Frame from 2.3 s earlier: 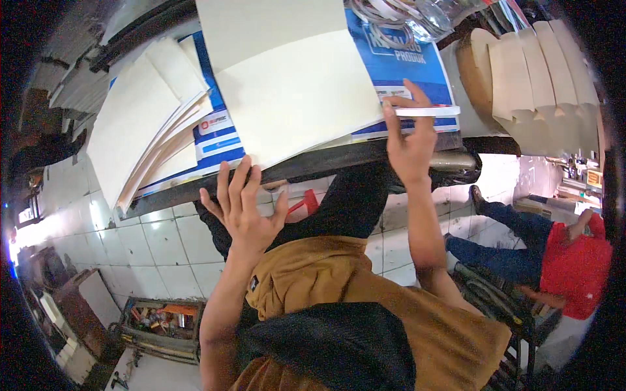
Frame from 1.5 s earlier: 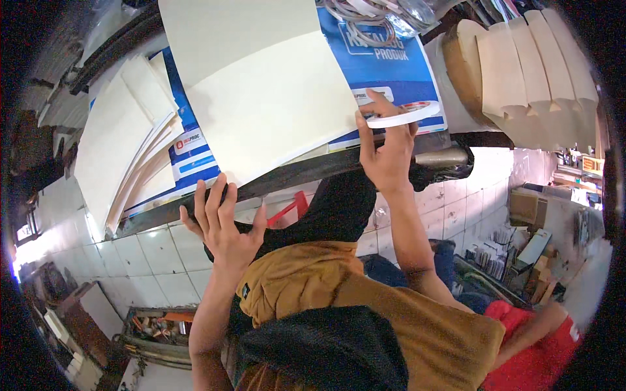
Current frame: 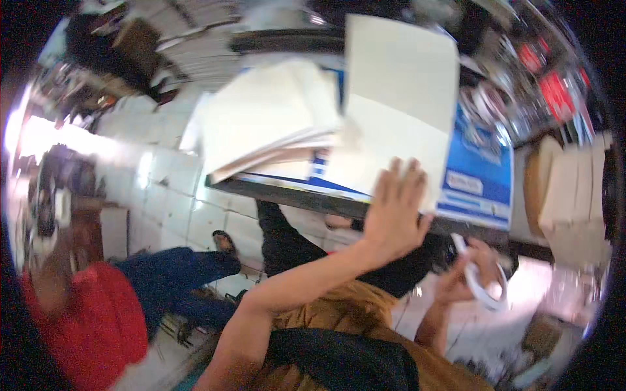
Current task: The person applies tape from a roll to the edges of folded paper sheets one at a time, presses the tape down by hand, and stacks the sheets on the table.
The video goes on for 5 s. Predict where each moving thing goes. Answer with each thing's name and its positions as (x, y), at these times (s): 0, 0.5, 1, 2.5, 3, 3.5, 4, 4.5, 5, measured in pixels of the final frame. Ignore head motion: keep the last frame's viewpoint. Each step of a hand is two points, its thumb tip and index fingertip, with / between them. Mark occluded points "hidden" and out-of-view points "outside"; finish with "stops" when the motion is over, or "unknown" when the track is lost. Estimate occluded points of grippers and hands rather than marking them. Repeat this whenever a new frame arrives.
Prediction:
white tape roll: (483, 276) (500, 205) (502, 204) (505, 210) (502, 185) (508, 200) (509, 219) (492, 253) (465, 229)
folded cream paper sheet: (391, 156) (341, 22) (260, 114) (257, 111) stops
folded cream paper sheet: (401, 68) (401, 68) (401, 68) (402, 164) (400, 167) (400, 167) (400, 167) (400, 169) (403, 145)
left hand: (430, 213)/(420, 171) (314, 171)/(312, 115) (298, 130)/(292, 109) (389, 219)/(385, 202) (344, 254)/(340, 250) (346, 254)/(344, 253) (339, 257)/(342, 246) (382, 224)/(384, 182) (395, 198)/(388, 154)
right hand: (464, 252)/(468, 251) (487, 179)/(498, 172) (490, 179)/(491, 175) (491, 183)/(493, 184) (484, 164)/(496, 163) (485, 175)/(504, 171) (497, 185)/(523, 186) (491, 232)/(516, 227) (436, 202)/(461, 188)

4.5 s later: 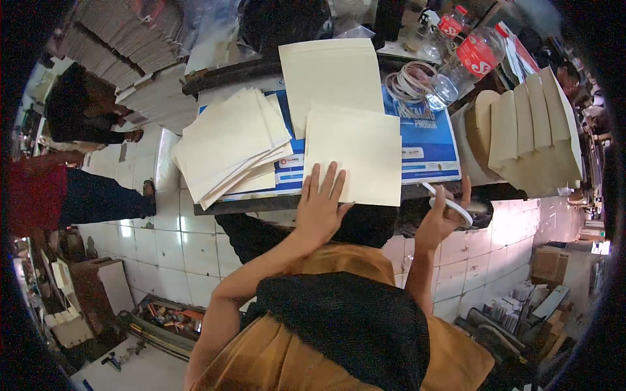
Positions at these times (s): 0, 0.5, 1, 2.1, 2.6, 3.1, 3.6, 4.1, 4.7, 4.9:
white tape roll: (449, 204) (416, 191) (364, 186) (366, 184) (366, 190) (364, 185) (361, 184) (388, 187) (432, 180) (431, 180)
folded cream paper sheet: (353, 157) (350, 138) stops
left hand: (351, 205)/(343, 171) (355, 181)/(340, 148) (319, 211)/(297, 182) (324, 211)/(304, 180) (327, 206)/(315, 173) (323, 209)/(300, 172) (325, 219)/(308, 185) (327, 215)/(318, 186) stops
right hand: (442, 188)/(466, 178) (387, 176)/(404, 160) (329, 182)/(341, 153) (330, 183)/(338, 153) (330, 186)/(338, 159) (328, 184)/(332, 163) (328, 184)/(331, 154) (355, 178)/(377, 155) (405, 170)/(420, 155) (405, 169)/(419, 154)

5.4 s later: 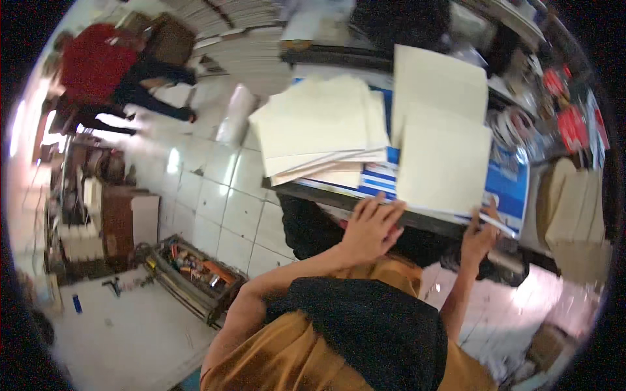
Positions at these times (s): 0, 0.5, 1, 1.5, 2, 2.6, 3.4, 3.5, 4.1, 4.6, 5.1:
white tape roll: (497, 224) (476, 235) (484, 242) (490, 271) (507, 275) (476, 241) (424, 226) (424, 227) (430, 232) (499, 247) (493, 246)
folded cream paper sheet: (443, 166) (430, 158) (424, 164) (423, 159) (386, 68) (309, 120) stops
folded cream paper sheet: hidden (475, 162) (460, 172) (460, 172) (460, 172) (441, 173) (433, 181) stops
left hand: (399, 231)/(402, 203) (443, 216)/(453, 189) (446, 218)/(450, 188) (450, 228)/(450, 191) (335, 145)/(360, 87) (403, 222)/(409, 190) (370, 233)/(367, 199) (371, 234)/(368, 200) (378, 236)/(379, 211) (376, 230)/(378, 208) (376, 232)/(384, 210)
right hand: (477, 209)/(487, 200) (457, 217)/(469, 212) (463, 224)/(481, 211) (483, 248)/(487, 248) (506, 256)/(512, 256) (451, 217)/(454, 221) (395, 210)/(417, 184) (396, 210)/(416, 184) (400, 217)/(429, 191) (483, 229)/(493, 221) (474, 227)/(488, 216)

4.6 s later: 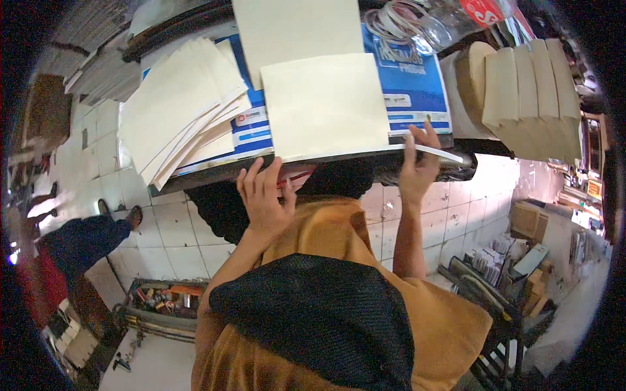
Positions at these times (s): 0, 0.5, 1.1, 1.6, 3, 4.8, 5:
white tape roll: (436, 152) (428, 153) (412, 156) (414, 155) hidden (334, 138) (334, 137)
folded cream paper sheet: (325, 106) (327, 104) (322, 97) (323, 96) (177, 100) stops
folded cream paper sheet: (297, 28) (297, 28) (297, 28) (297, 28) (297, 28) (297, 28) (322, 95)
left hand: (287, 183)/(276, 159) (288, 184)/(285, 159) (296, 158)/(276, 125) (366, 145)/(358, 107) (251, 99)/(228, 77) (292, 173)/(260, 144) (295, 177)/(264, 146)
right hand: (409, 139)/(418, 127) (398, 140)/(410, 124) (378, 143)/(391, 125) (382, 148)/(401, 125) (433, 123)/(446, 118) (295, 139)/(292, 110) (295, 139)/(293, 109)

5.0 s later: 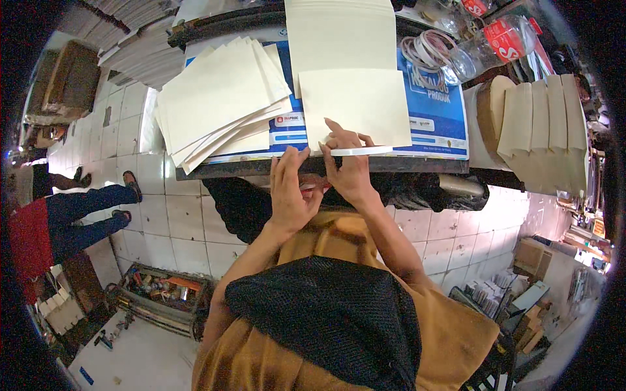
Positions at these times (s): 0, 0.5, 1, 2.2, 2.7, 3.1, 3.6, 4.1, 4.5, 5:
white tape roll: (361, 151) (413, 149) (443, 150) (417, 154) (425, 164) (423, 166) (466, 194) (448, 181) (447, 174) (376, 156)
folded cream paper sheet: (354, 109) (353, 110) (353, 110) (334, 112) (336, 111) (337, 111) (345, 130) (193, 106) (208, 102) (208, 102)
folded cream paper sheet: (340, 37) (340, 37) (340, 37) (340, 37) (340, 37) (340, 37) (340, 37) (340, 37) (341, 44) (350, 111)
left hand: (319, 184)/(296, 150) (323, 183)/(309, 152) (325, 181)/(316, 153) (359, 159)/(347, 125) (375, 157)/(371, 126) (378, 158)/(370, 125) (373, 175)/(378, 152) (227, 124)/(230, 96) (350, 117)/(339, 85) (315, 177)/(297, 146)
right hand: (324, 147)/(326, 119) (390, 135)/(400, 118) (415, 142)/(431, 127) (390, 151)/(397, 135) (397, 160)/(402, 148) (395, 160)/(400, 148) (461, 173)/(468, 165) (444, 167)/(445, 155) (439, 158)/(444, 146) (333, 144)/(338, 124)

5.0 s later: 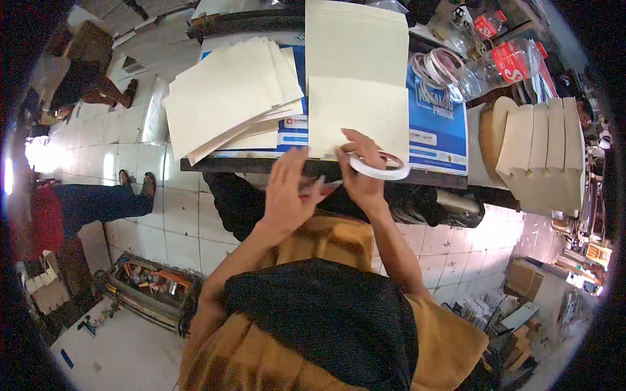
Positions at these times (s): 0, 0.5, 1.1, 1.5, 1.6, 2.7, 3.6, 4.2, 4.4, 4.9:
white tape roll: (379, 165) (362, 164) (380, 170) (445, 170) (446, 171) (434, 173) (431, 191) (458, 206) (448, 204) (449, 204)
folded cream paper sheet: (358, 120) (358, 119) (359, 120) (358, 121) (359, 121) (357, 121) (346, 119) (364, 133) (220, 61) (222, 93)
left hand: (318, 181)/(305, 149) (311, 186)/(293, 154) (319, 187)/(310, 156) (324, 187)/(315, 155) (323, 187)/(316, 155) (325, 186)/(316, 155) (384, 168)/(384, 137) (356, 179)/(386, 153) (210, 142)/(215, 109) (256, 104)/(260, 98)
right hand: (339, 151)/(346, 132) (323, 151)/(328, 133) (342, 154)/(358, 135) (416, 155)/(426, 142) (419, 155)/(432, 142) (407, 154)/(416, 142) (402, 173)/(408, 165) (456, 189)/(461, 182) (447, 189)/(450, 181) (447, 189)/(450, 182)

